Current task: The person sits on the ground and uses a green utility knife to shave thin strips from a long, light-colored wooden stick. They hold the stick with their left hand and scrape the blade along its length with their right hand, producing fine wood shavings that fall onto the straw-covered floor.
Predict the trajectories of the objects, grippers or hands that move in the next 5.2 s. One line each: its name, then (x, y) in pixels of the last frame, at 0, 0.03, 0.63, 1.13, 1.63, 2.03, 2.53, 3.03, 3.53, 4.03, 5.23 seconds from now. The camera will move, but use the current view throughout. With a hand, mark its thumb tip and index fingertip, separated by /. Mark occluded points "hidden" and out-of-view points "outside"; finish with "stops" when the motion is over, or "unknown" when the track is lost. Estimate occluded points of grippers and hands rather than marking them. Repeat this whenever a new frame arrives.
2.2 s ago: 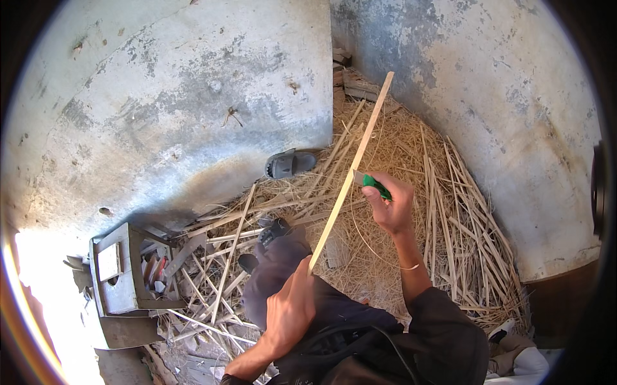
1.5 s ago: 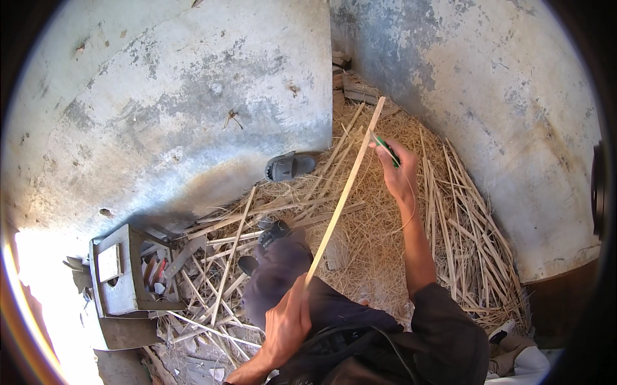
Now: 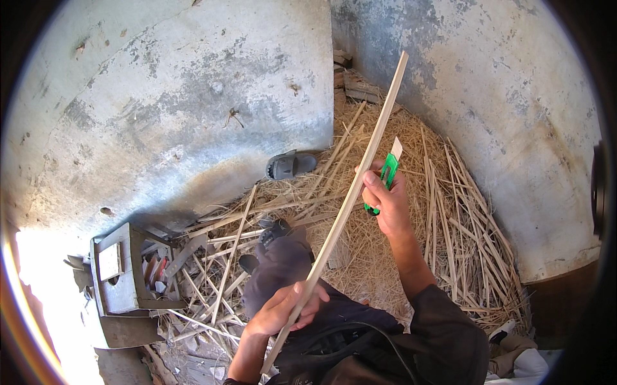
long light wooden stick: (345, 210) (345, 210) (344, 209) (346, 189) (352, 195) (351, 176) (352, 169) (346, 168) (335, 173) (337, 175) (356, 200)
green utility knife: (388, 173) (387, 173) (386, 171) (396, 167) (403, 164) (367, 196) (337, 244) (335, 248) (330, 247) (333, 241) (397, 171)
left hand: (297, 281)/(325, 299) (297, 281)/(325, 300) (298, 279)/(323, 295) (305, 282)/(299, 267) (298, 275)/(297, 255) (298, 265)/(289, 246) (307, 262)/(297, 242) (308, 263)/(303, 250) (302, 264)/(298, 256) (300, 267)/(299, 260) (300, 300)/(298, 294)
right hand: (365, 175)/(358, 170) (365, 175)/(359, 170) (366, 174)/(359, 163) (389, 165)/(370, 146) (384, 164)/(376, 144) (367, 203)/(353, 186) (322, 256)/(328, 237) (321, 259)/(325, 238) (320, 256)/(324, 237) (323, 249)/(327, 230) (387, 170)/(385, 164)

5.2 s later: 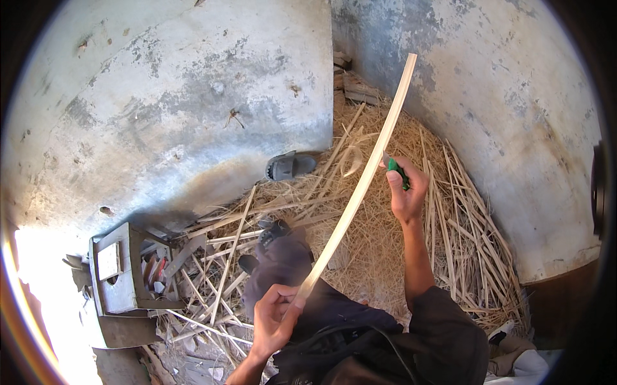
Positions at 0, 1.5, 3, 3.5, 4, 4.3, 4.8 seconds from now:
long light wooden stick: (356, 200) (350, 176) (343, 189) (345, 211) (349, 217) (313, 216) (329, 198)
green utility knife: (396, 171) (343, 234) (374, 188) (400, 140) (414, 137) (399, 138) (369, 190)
left hand: (300, 299)/(298, 293) (308, 259)/(304, 247) (298, 276)/(302, 271) (295, 299)/(297, 294) (291, 307)/(293, 302) (280, 299)/(277, 292) (297, 268)/(291, 251)
right hand: (387, 171)/(385, 165) (331, 245)/(332, 224) (363, 188)/(361, 178) (394, 142)/(387, 137) (407, 129)/(402, 128) (401, 143)/(396, 145) (351, 187)/(342, 173)

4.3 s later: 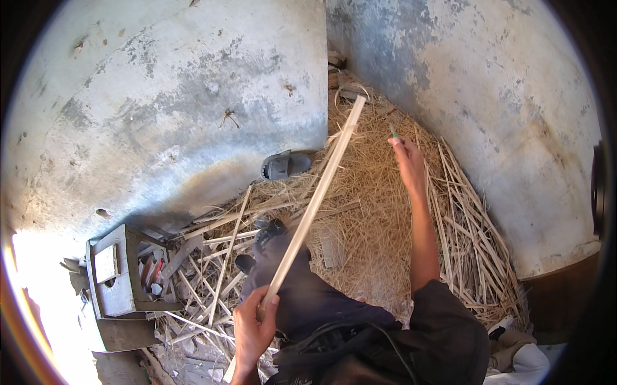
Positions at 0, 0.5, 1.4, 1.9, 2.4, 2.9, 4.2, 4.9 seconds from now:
long light wooden stick: (310, 214) (326, 196) (344, 184) (333, 168) (330, 170) (331, 171) (333, 178) (336, 181)
green utility knife: (395, 136) (366, 187) (389, 178) (329, 237) (327, 238) (333, 233) stops
left hand: (278, 297)/(275, 291) (294, 266)/(289, 250) (287, 264)/(292, 274) (288, 253)/(296, 266) (284, 256)/(293, 273) (282, 259)/(289, 278) (292, 263)/(297, 273) (292, 270)/(298, 290)
right hand: (397, 141)/(393, 142) (348, 185)/(338, 171) (379, 172)/(365, 170) (318, 248)/(314, 226) (316, 251)/(314, 222) (322, 243)/(323, 217) (316, 245)/(320, 227) (321, 245)/(326, 225)

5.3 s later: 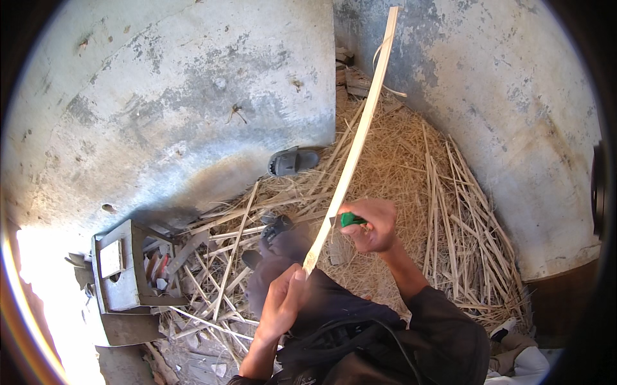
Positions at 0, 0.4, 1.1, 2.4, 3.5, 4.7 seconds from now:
long light wooden stick: (345, 180) (344, 187) (346, 174) (339, 198) (318, 187) (338, 168)
green utility knife: (350, 219) (368, 193) (363, 203) (386, 137) (371, 163) (338, 234)
left hand: (298, 270)/(305, 289) (298, 277)/(303, 297) (322, 263)/(319, 240) (308, 289)/(309, 274) (296, 273)/(286, 257) (315, 263)/(308, 238)
right hand: (332, 232)/(336, 214) (351, 200)/(354, 187) (350, 212)/(349, 194) (378, 134)/(375, 128) (364, 169)/(367, 168) (323, 245)/(333, 224)

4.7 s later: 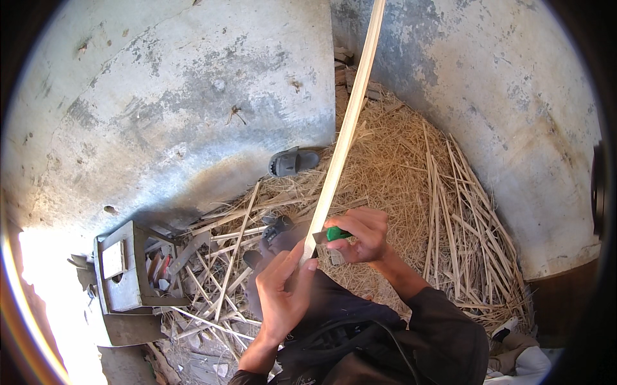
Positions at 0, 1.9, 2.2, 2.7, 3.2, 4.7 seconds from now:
long light wooden stick: (335, 168) (339, 197) (349, 207) (333, 188) (345, 183) (345, 208)
green utility knife: (335, 234) (375, 175) (393, 150) (354, 214) (344, 227) (384, 154)
left hand: (313, 263)/(306, 239) (309, 298)/(308, 282) (302, 302)/(297, 288) (297, 283)/(291, 267) (306, 282)/(299, 261) (304, 309)/(300, 294)
right hand: (321, 245)/(331, 224) (361, 175)/(360, 168) (387, 144)/(377, 149) (336, 226)/(338, 207) (329, 240)/(330, 219) (374, 159)/(370, 150)

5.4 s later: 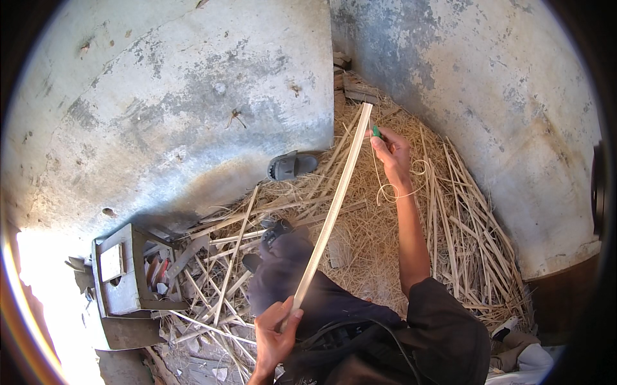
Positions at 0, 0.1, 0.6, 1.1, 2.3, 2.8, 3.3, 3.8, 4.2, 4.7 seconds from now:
long light wooden stick: (332, 216) (331, 215) (328, 219) (287, 199) (341, 179) (339, 177) (336, 177) (344, 190) (321, 184) (335, 178)
green utility knife: (377, 133) (377, 133) (374, 135) (377, 155) (358, 186) (340, 225) (338, 225) (381, 182) (370, 193) (336, 234)
left hand: (299, 312)/(298, 302) (298, 312)/(297, 302) (299, 313)/(296, 302) (273, 299)/(267, 283) (309, 259)/(303, 237) (313, 257)/(303, 234) (311, 258)/(303, 234) (314, 274)/(311, 256) (296, 275)/(289, 259) (305, 267)/(301, 243)
right hand: (372, 138)/(366, 132) (371, 138)/(367, 132) (370, 136)/(365, 135) (366, 157)/(366, 153) (346, 197)/(335, 182) (326, 234)/(331, 217) (324, 234)/(331, 215) (365, 184)/(365, 174) (358, 197)/(357, 189) (322, 246)/(325, 223)

